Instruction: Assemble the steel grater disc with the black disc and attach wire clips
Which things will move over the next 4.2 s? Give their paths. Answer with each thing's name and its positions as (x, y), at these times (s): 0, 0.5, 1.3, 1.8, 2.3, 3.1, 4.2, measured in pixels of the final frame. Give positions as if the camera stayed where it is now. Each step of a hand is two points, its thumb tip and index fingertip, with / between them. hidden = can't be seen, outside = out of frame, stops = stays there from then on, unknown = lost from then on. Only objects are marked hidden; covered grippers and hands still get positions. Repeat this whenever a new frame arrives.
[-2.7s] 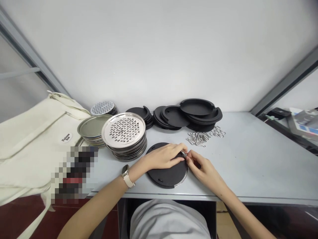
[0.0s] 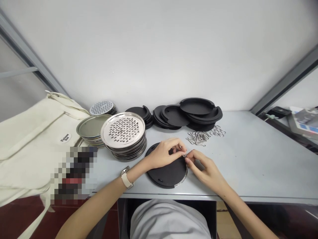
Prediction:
small metal wire clip: (184, 155) (182, 154) (183, 156) (183, 156) (183, 154) (182, 143) (182, 142)
right hand: (187, 159)/(190, 166) (188, 158)/(190, 166) (188, 158)/(189, 166) (188, 158)/(189, 166) (188, 157)/(190, 166) (183, 141)/(190, 149) (185, 141)/(184, 149)

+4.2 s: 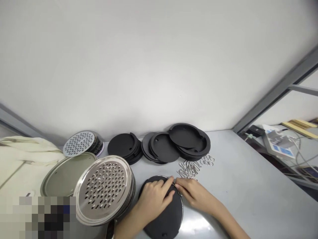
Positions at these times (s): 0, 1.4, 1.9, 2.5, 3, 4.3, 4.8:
small metal wire clip: (174, 183) (177, 193) stops
left hand: (171, 191)/(173, 177) (174, 202)/(178, 188) (176, 204)/(176, 190) (176, 204)/(176, 190) stops
right hand: (177, 183)/(177, 191) (179, 196)/(180, 205) (179, 196)/(182, 206) (178, 198)/(179, 204) (179, 198)/(180, 205) (178, 198)/(180, 208) (179, 199)/(180, 209)

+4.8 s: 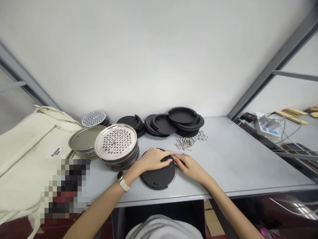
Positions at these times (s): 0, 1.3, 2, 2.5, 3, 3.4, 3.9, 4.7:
right hand: (174, 157)/(175, 166) (174, 157)/(174, 166) (174, 157)/(174, 166) (174, 158)/(175, 166) (174, 157)/(176, 166) (174, 157)/(179, 166) (175, 157)/(180, 165) (175, 157)/(182, 165)

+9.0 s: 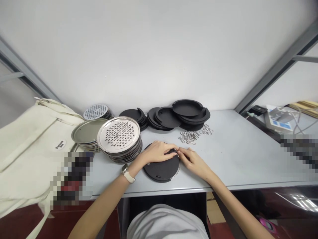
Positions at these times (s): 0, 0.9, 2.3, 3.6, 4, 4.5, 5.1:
left hand: (176, 154)/(178, 150) (176, 154)/(177, 151) (174, 149)/(174, 149) (174, 149)/(177, 148) (175, 148)/(174, 148) (174, 150)/(171, 150) (176, 154)/(180, 150)
right hand: (178, 152)/(179, 159) (178, 151)/(180, 160) (180, 150)/(180, 150) (179, 155)/(178, 152) (179, 153)/(180, 159) (179, 151)/(183, 160) (178, 150)/(180, 160)

